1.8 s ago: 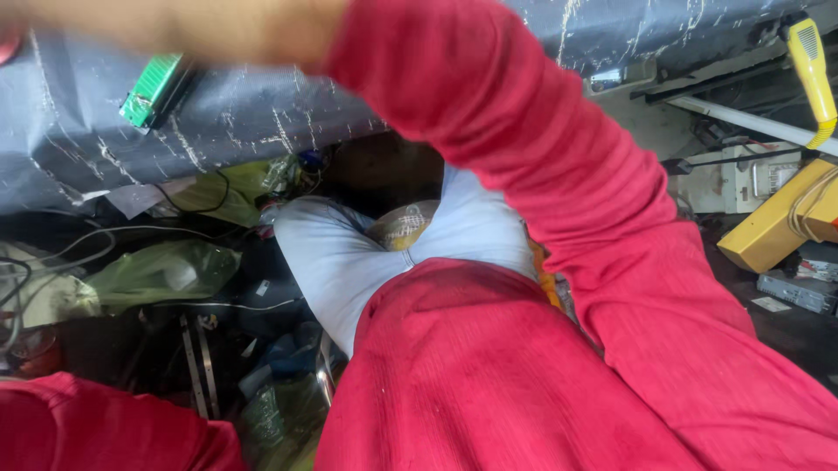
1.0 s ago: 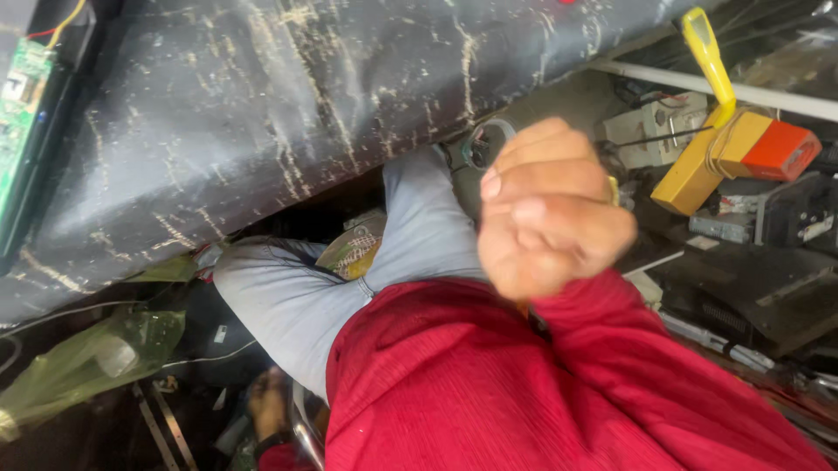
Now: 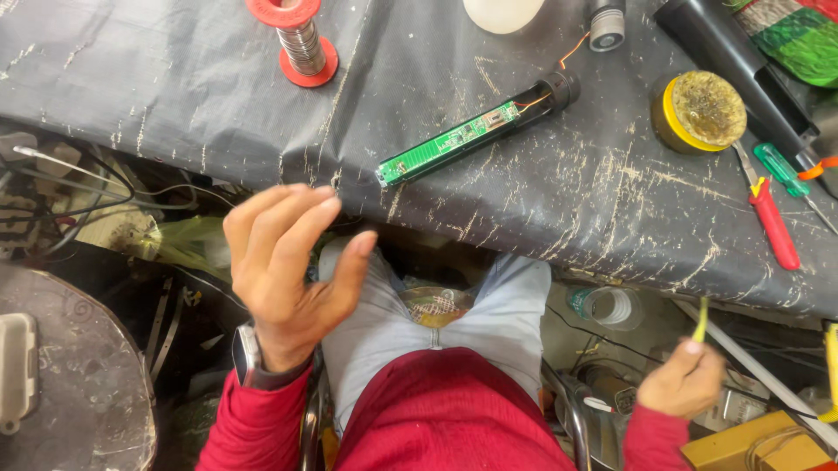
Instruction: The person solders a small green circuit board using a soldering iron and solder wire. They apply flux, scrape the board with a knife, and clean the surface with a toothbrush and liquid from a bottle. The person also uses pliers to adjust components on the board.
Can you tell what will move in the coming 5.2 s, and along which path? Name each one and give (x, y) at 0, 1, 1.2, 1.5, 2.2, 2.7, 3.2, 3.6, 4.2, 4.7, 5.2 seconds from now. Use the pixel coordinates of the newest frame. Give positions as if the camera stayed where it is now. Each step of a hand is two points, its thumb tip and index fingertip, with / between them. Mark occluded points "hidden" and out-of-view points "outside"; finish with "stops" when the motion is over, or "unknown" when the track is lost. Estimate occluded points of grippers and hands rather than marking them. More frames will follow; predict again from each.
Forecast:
green circuit board in black tubular housing: (477, 130) (420, 118) (435, 112) (433, 113) (434, 110) (448, 119) (446, 131) (455, 128) (455, 125) (458, 125) (465, 113)
yellow toothbrush: (700, 327) (542, 140) (551, 123) (479, 106) (489, 89) (634, 90) (518, 159) (484, 180) (503, 153) (484, 158) (502, 183)
small blue battery: hidden (428, 125) (437, 122) (419, 128) (432, 129) (544, 126) (579, 130) stops
left hand: (366, 226)/(330, 198) (388, 134)/(382, 124) (390, 127)/(390, 115) (388, 137)/(392, 106) (391, 145)/(394, 106) (395, 160)/(403, 121) (423, 162)/(400, 128) (422, 161)/(402, 138) (427, 161)/(407, 136) (431, 148)/(416, 122) (440, 142)/(421, 112)
right hand: (689, 343)/(683, 343) (520, 174)/(531, 168) (505, 159)/(498, 149) (460, 144)/(447, 125) (460, 122)/(458, 129) (553, 123)/(586, 112) (533, 183)/(525, 131) (511, 209)/(471, 161) (518, 188)/(479, 140) (506, 196)/(465, 144) (519, 212)/(480, 158)

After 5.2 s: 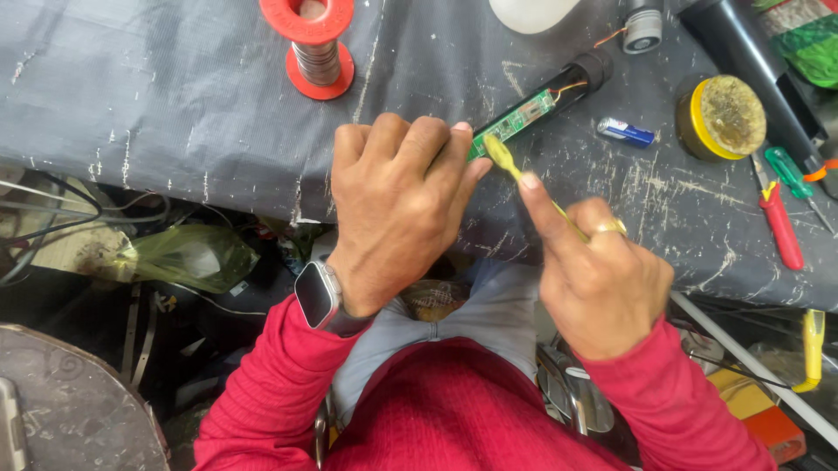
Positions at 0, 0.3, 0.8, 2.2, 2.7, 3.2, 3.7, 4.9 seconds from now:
green circuit board in black tubular housing: (513, 123) (503, 118) (504, 113) (500, 107) (508, 116) (507, 110) (488, 103) (533, 115)
yellow toothbrush: (547, 200) (561, 199) (531, 169) (532, 160) (576, 159) (544, 140) (530, 127) (594, 150)
left hand: (486, 159)/(467, 124) (483, 165)/(467, 131) (479, 160)/(462, 118) (471, 156)/(455, 117) (486, 159)/(470, 119) (487, 158)/(474, 118) (470, 151)/(459, 112) (525, 140)/(511, 107)
right hand: (561, 229)/(527, 174) (578, 228)/(550, 175) (533, 193)/(491, 134) (543, 192)/(496, 127) (576, 185)/(545, 131) (552, 176)/(518, 115) (541, 168)/(507, 103) (586, 172)/(560, 108)

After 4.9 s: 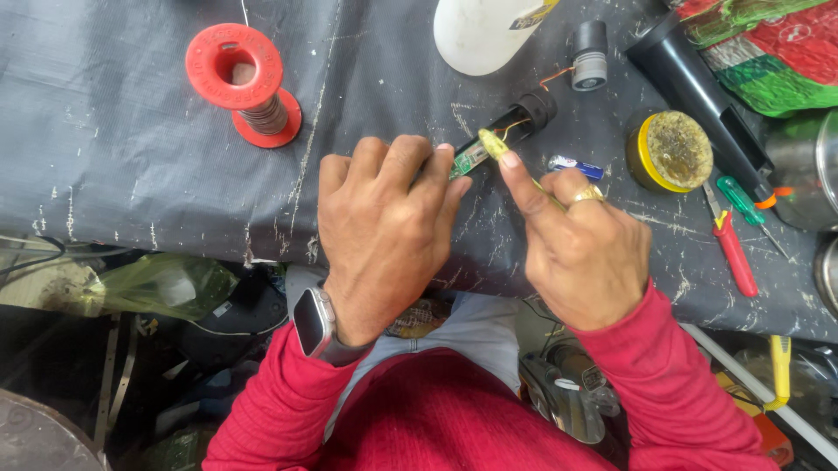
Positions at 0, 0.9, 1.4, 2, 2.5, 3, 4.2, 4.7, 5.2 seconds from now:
green circuit board in black tubular housing: (471, 156) (481, 158) (482, 161) (476, 163) (477, 169) (484, 171) (478, 165) stops
yellow toothbrush: (537, 186) (552, 187) (566, 193) (558, 204) (646, 164) (683, 115) stops
left hand: (466, 180)/(449, 149) (472, 184)/(453, 152) (473, 186)/(455, 153) (471, 185)/(452, 157) (477, 191)/(457, 164) (482, 198)/(467, 166) (475, 189)/(458, 158) stops
right hand: (536, 205)/(499, 147) (548, 212)/(523, 156) (560, 213)/(547, 167) (557, 220)/(537, 171) (634, 193)/(629, 150) (517, 151)/(527, 152) (502, 154)/(515, 154) stops

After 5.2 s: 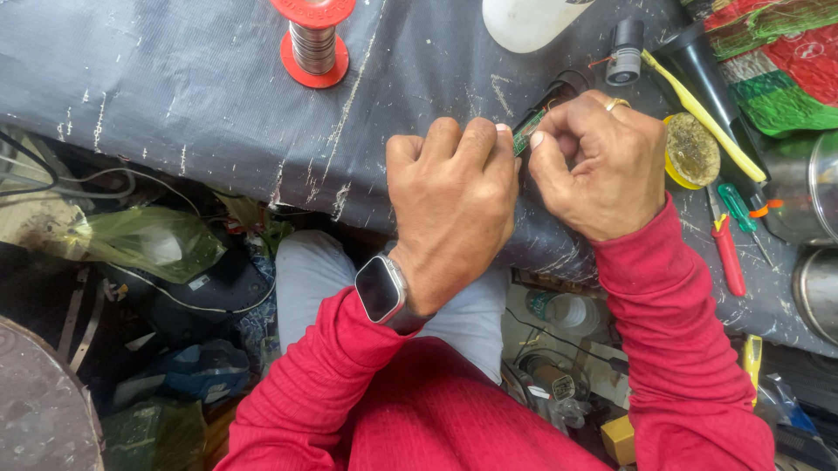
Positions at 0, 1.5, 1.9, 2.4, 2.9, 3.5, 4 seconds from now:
green circuit board in black tubular housing: (522, 136) (521, 139) (519, 140) (520, 140) (522, 145) (525, 142) (519, 153)
right hand: (542, 129)/(554, 138) (538, 131)/(550, 138) (541, 126)/(552, 136) (541, 127)/(551, 136) (538, 135)/(551, 139) (542, 135)/(554, 142) (577, 163)/(586, 160)

